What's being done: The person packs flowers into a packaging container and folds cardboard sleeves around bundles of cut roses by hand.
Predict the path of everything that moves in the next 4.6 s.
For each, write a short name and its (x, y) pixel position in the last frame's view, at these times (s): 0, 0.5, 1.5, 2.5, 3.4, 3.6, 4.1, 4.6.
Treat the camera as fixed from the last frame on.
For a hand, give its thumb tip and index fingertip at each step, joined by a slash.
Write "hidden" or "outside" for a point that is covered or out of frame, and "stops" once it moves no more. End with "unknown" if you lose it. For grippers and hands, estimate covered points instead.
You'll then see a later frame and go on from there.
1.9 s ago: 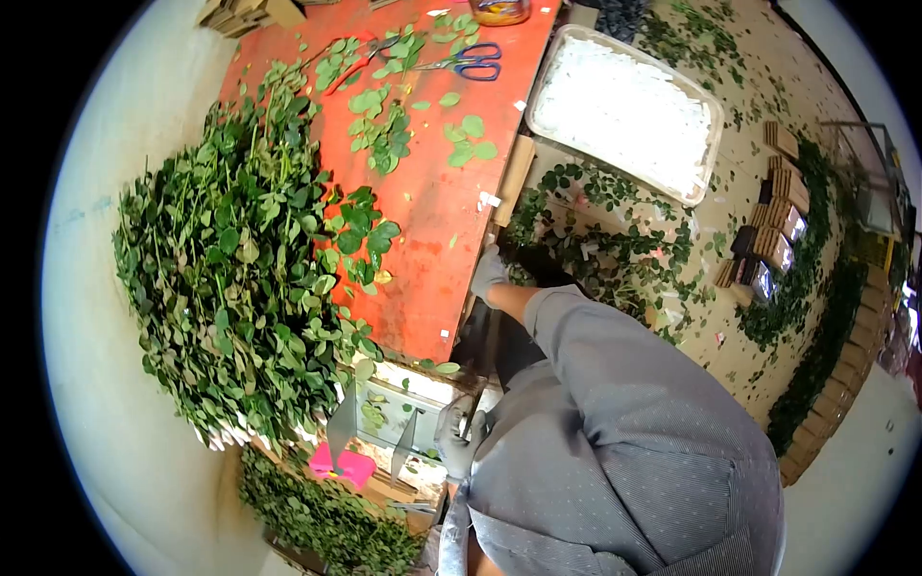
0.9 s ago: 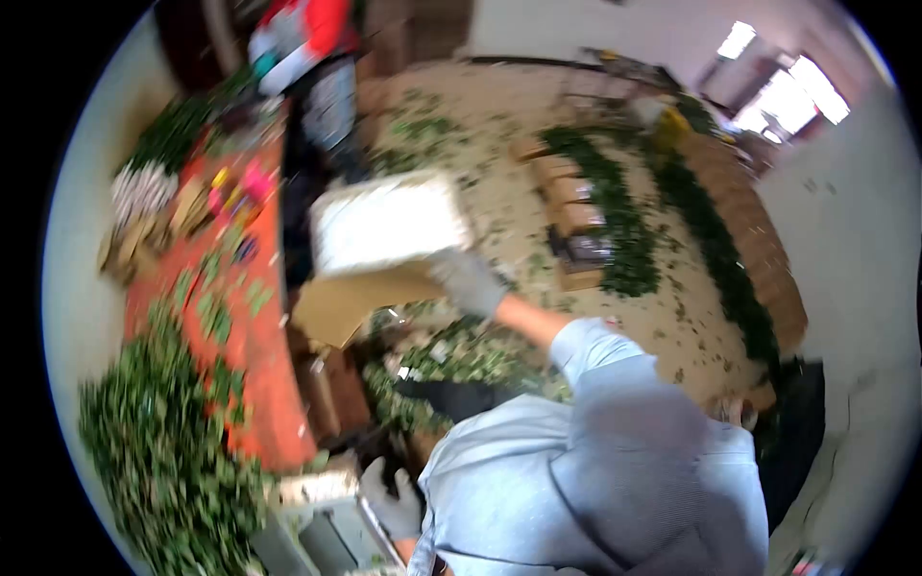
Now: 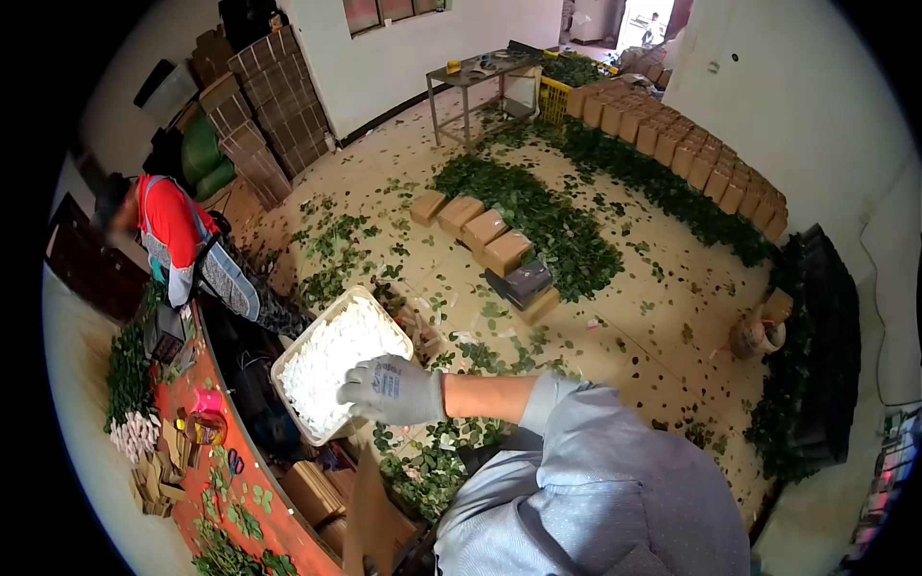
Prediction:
large corrugated cardboard sleeve: (372, 521) (401, 499) (328, 517) (345, 492) outside outside outside outside
left hand: (364, 566)/(352, 555) (393, 524)/(377, 506) (372, 548)/(361, 541) (327, 502)/(330, 504) outside outside outside outside
right hand: (360, 415)/(352, 404) (418, 459)/(386, 459) (325, 426)/(307, 427) (339, 444)/(330, 441) (332, 501)/(318, 509) (286, 573)/outside outside outside

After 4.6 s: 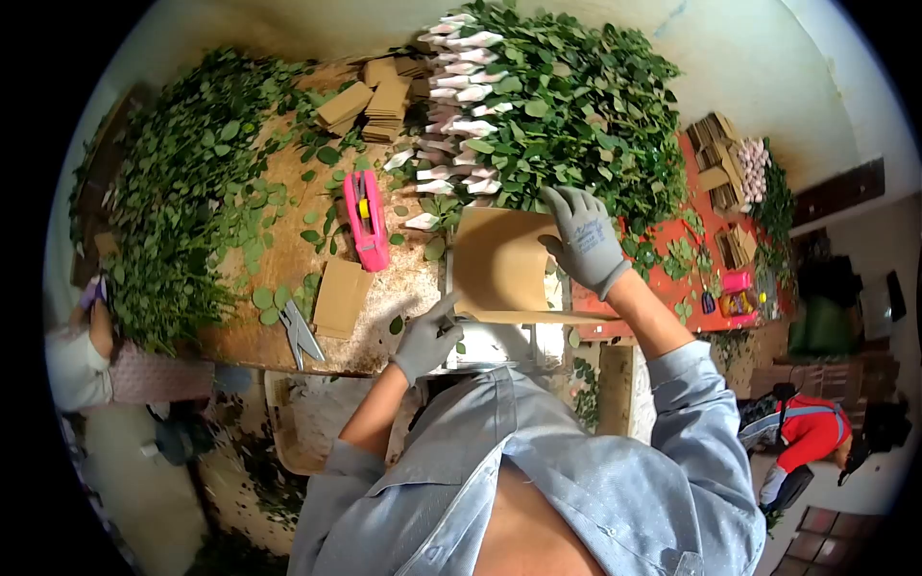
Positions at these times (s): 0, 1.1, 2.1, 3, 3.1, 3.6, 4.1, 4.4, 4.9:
large corrugated cardboard sleeve: (507, 268) (488, 311) (495, 277) (519, 291) (522, 288) (524, 254) (505, 254) stops
small cardboard insert: (341, 298) (341, 298) (341, 298) (341, 298) (341, 298) (341, 298) (341, 298) (341, 281) (339, 252)
left hand: (457, 331)/(458, 300) (440, 318)/(445, 309) (528, 318)/(526, 311) (539, 246)/(536, 232) (547, 244)/(544, 230) (533, 264)/(526, 232) (483, 313)/(473, 285) (353, 284)/(314, 264) (361, 258)/(309, 236)
right hand: (544, 239)/(547, 191) (489, 307)/(477, 277) (488, 303)/(474, 288) (496, 297)/(485, 275) (500, 298)/(488, 277) (483, 296)/(473, 275) stops

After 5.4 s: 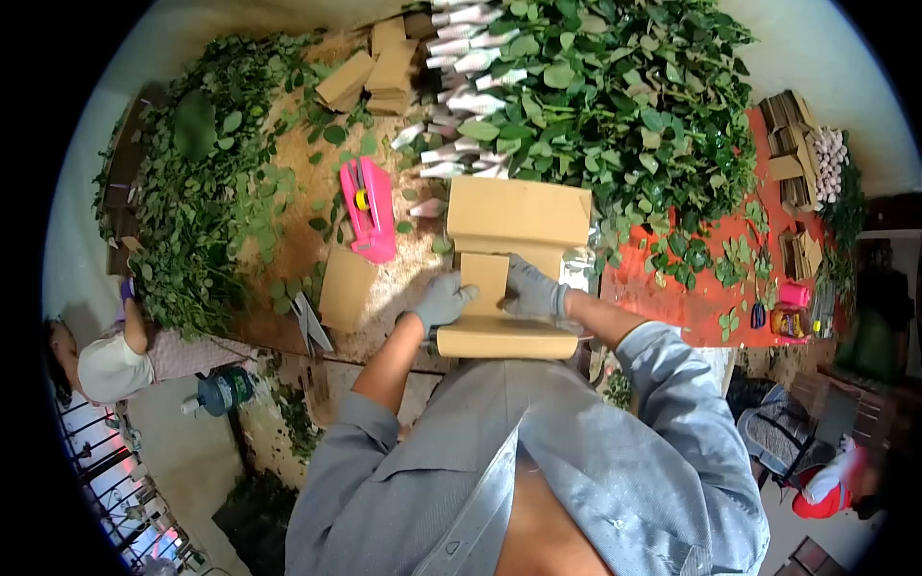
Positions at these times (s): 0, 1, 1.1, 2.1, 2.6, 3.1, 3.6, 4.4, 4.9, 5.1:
large corrugated cardboard sleeve: (516, 262) (510, 278) (510, 278) (508, 273) (506, 267) (492, 260) (504, 257) (505, 255) (513, 262) (510, 270)
left hand: (474, 288)/(474, 282) (443, 323)/(455, 302) (442, 321)/(454, 302) (461, 304)/(466, 291) (465, 305)/(478, 287) (470, 301)/(477, 291) (465, 301)/(477, 289) (481, 294)/(481, 284) (468, 312)/(477, 286) (467, 313)/(478, 285)
right hand: (495, 302)/(482, 270) (499, 276)/(506, 278) (500, 275)/(506, 276) (480, 289)/(480, 267) (482, 351)/(491, 335) (489, 335)/(486, 326) (496, 335)/(492, 324) (481, 340)/(491, 326) (480, 344)/(486, 336) (489, 348)/(492, 340)

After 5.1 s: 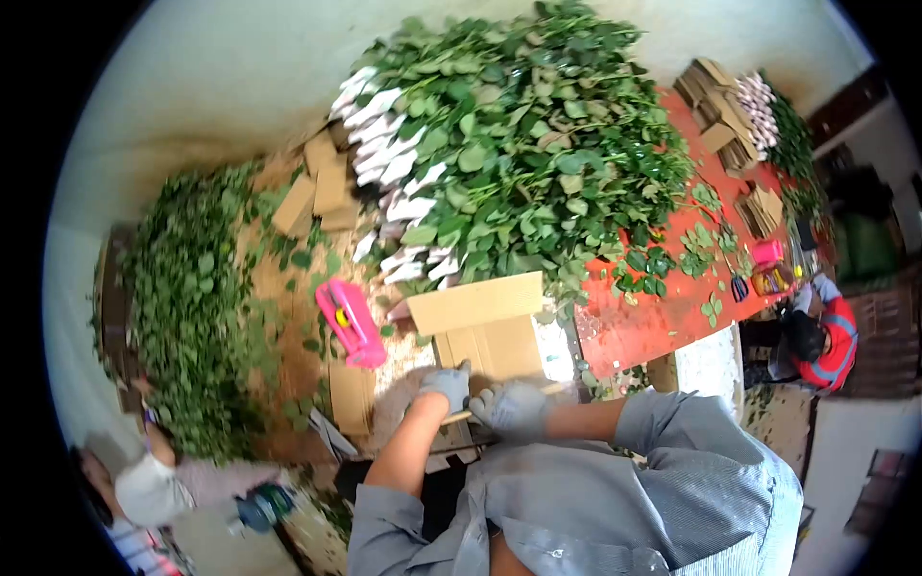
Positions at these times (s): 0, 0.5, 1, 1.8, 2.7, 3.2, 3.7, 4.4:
leafy rose with white bud cap: hidden (520, 217) (523, 184) (523, 342) (526, 377) (533, 386) (544, 365) (544, 365)
leafy rose with white bud cap: hidden hidden hidden hidden hidden hidden (529, 196) (546, 205)
left hand: (462, 390)/(466, 363) (468, 390)/(462, 363) (470, 392)/(464, 364) (471, 387)/(462, 371) (447, 393)/(441, 392) (481, 421)/(474, 389) (483, 415)/(479, 387) (481, 417)/(483, 392)
right hand: (486, 416)/(487, 409) (492, 219)/(491, 205) (531, 179)/(522, 169) (527, 345)/(529, 342) (485, 378)/(471, 369) (476, 385)/(473, 379) (474, 280)/(464, 266) (508, 197)/(504, 193)

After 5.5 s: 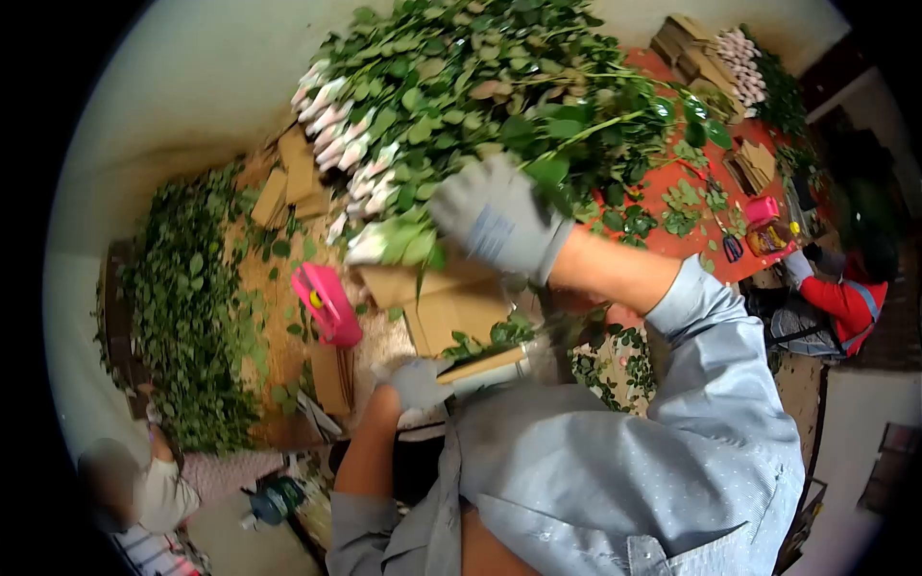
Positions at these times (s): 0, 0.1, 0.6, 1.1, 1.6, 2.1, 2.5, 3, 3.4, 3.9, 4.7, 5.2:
leafy rose with white bud cap: (511, 176) (534, 158) (623, 89) (610, 83) (789, 62) (797, 54) (859, 71) (558, 232) (502, 318) (489, 332) (491, 327) (492, 337)
left hand: (450, 387)/(450, 359) (449, 387)/(449, 362) (447, 389)/(449, 365) (449, 387)/(449, 363) (449, 386)/(450, 362) (452, 391)/(450, 363) (446, 391)/(448, 361) (446, 390)/(446, 366) (450, 388)/(447, 371) (449, 392)/(445, 366) (411, 352)/(410, 348) (442, 393)/(439, 356)
right hand: (464, 224)/(458, 213) (508, 168)/(504, 162) (592, 52)/(570, 4) (603, 88)/(584, 71) (778, 37)/(789, 51) (819, 57)/(810, 31) unknown

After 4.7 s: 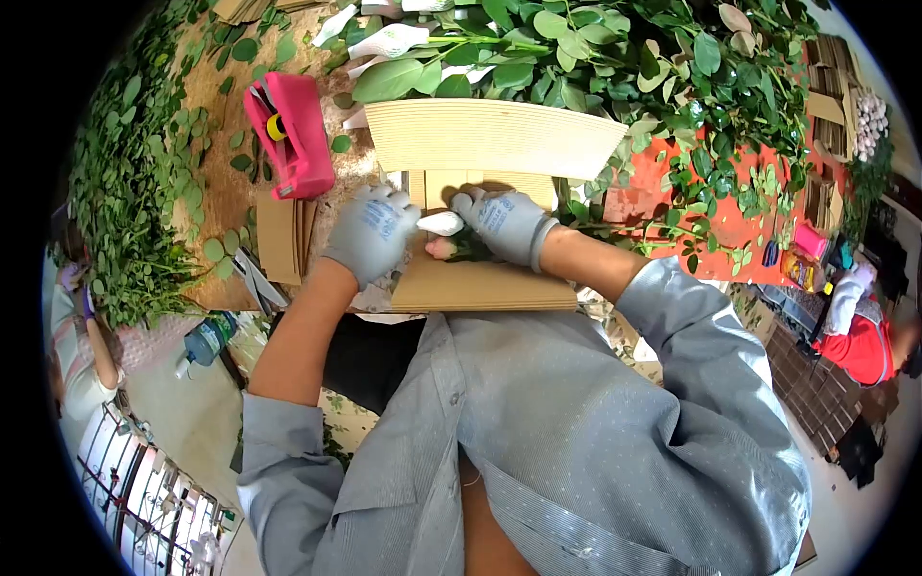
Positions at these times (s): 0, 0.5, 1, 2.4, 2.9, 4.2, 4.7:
leafy rose with white bud cap: hidden hidden hidden (570, 205) (537, 213) (497, 408) (497, 408)
left hand: (404, 232)/(404, 224) (450, 326)/(453, 263) (454, 312)/(458, 256) (460, 322)/(452, 261) (462, 316)/(457, 258) (455, 301)/(452, 249) (455, 311)/(451, 255)
right hand: (469, 230)/(454, 199) (462, 242)/(454, 227) (561, 217)/(565, 198) (623, 234)/(612, 206) (546, 225)/(551, 217) outside outside

